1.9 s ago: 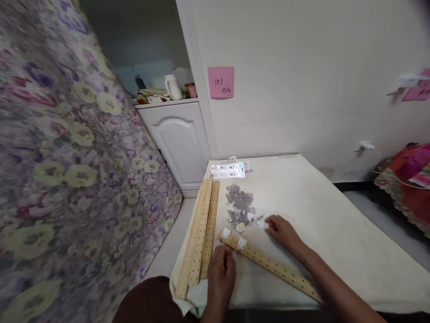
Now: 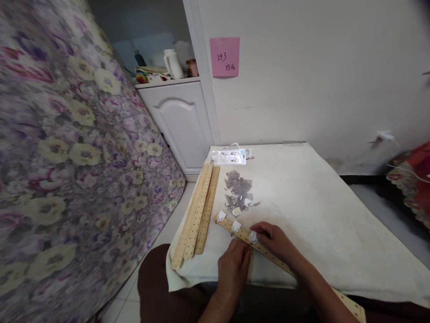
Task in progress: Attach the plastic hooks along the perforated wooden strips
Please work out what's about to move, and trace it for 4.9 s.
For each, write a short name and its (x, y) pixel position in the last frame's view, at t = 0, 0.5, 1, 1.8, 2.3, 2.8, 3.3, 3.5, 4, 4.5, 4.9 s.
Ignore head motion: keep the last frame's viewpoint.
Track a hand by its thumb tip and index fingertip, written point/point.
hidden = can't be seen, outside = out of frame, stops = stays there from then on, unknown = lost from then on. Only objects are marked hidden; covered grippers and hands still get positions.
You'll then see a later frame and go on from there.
white plastic hook: (248, 203) (248, 203) (248, 203) (256, 201) (257, 209) stops
left hand: (246, 252)/(250, 250) (247, 252)/(250, 251) (246, 252)/(250, 252) (245, 253)/(250, 253) (248, 252)/(251, 246) (249, 252)/(254, 245) (250, 253)/(255, 243) (250, 253)/(255, 243) (248, 253)/(253, 247) (246, 252)/(249, 254) (245, 253)/(249, 254)
right hand: (260, 236)/(251, 230) (259, 236)/(251, 229) (259, 235)/(253, 229) (262, 204)/(259, 198) (258, 235)/(252, 225) (260, 240)/(253, 234) (257, 240)/(253, 235) (257, 240)/(253, 235) (259, 240)/(253, 231) (267, 215)/(263, 210) (262, 213)/(260, 208)

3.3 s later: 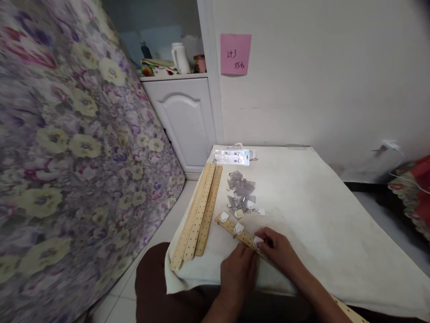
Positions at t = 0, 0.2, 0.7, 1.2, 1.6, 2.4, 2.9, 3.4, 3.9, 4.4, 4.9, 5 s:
white plastic hook: (261, 212) (261, 212) (261, 212) (261, 212) (263, 212) (288, 258) (283, 258) stops
left hand: (253, 257)/(258, 247) (252, 257)/(258, 247) (251, 257)/(256, 251) (248, 256)/(251, 258) (247, 257)/(251, 258) (269, 282)/(271, 277) (274, 274)/(278, 271) (277, 274)/(281, 270) stops
right hand: (261, 244)/(256, 238) (260, 244)/(256, 239) (262, 244)/(256, 235) (271, 219)/(266, 213) (266, 216)/(264, 210) (295, 267)/(284, 256) (293, 265)/(278, 254) (292, 265)/(277, 251) (286, 259)/(278, 250) (281, 258)/(277, 249) stops

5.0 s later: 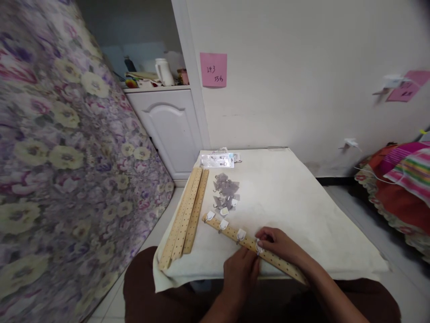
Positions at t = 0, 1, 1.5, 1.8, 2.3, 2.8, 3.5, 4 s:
white plastic hook: (234, 203) (234, 203) (234, 205) (237, 206) (277, 239) (283, 255) stops
left hand: (254, 261)/(260, 256) (249, 266)/(249, 271) (248, 264)/(249, 270) (247, 265)/(250, 270) (252, 269)/(252, 275) (284, 280)/(289, 281) (282, 265)/(292, 278) (284, 266)/(292, 279)
right hand: (260, 244)/(257, 241) (237, 207)/(233, 200) (240, 208)/(240, 207) (242, 208)/(240, 205) (280, 237)/(275, 233) (286, 254)/(282, 251) stops

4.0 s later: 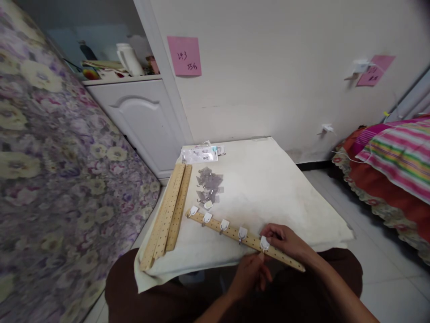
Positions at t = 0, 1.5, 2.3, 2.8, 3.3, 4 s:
white plastic hook: (208, 205) (208, 205) (208, 205) (206, 207) (232, 205) (256, 246)
left hand: (263, 251)/(272, 261) (263, 252)/(272, 262) (265, 274)/(269, 277) (259, 279)/(264, 280) (263, 291)/(270, 288) (256, 262)/(254, 238)
right hand: (267, 240)/(263, 240) (270, 234)/(267, 235) (223, 208)/(218, 207) (211, 209)/(205, 205) (234, 209)/(233, 211) (261, 251)/(256, 253)

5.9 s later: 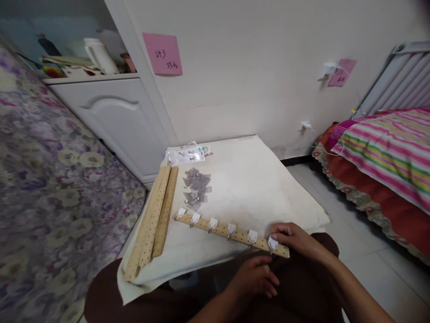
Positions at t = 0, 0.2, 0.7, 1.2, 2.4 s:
left hand: (271, 267)/(272, 261) (273, 261)/(274, 257) (274, 253)/(278, 255) (273, 245)/(280, 254) (271, 252)/(277, 257)
right hand: (272, 235)/(275, 242) (272, 236)/(273, 243) (274, 235)/(274, 243) (274, 236)/(274, 243) (286, 247)/(283, 252)

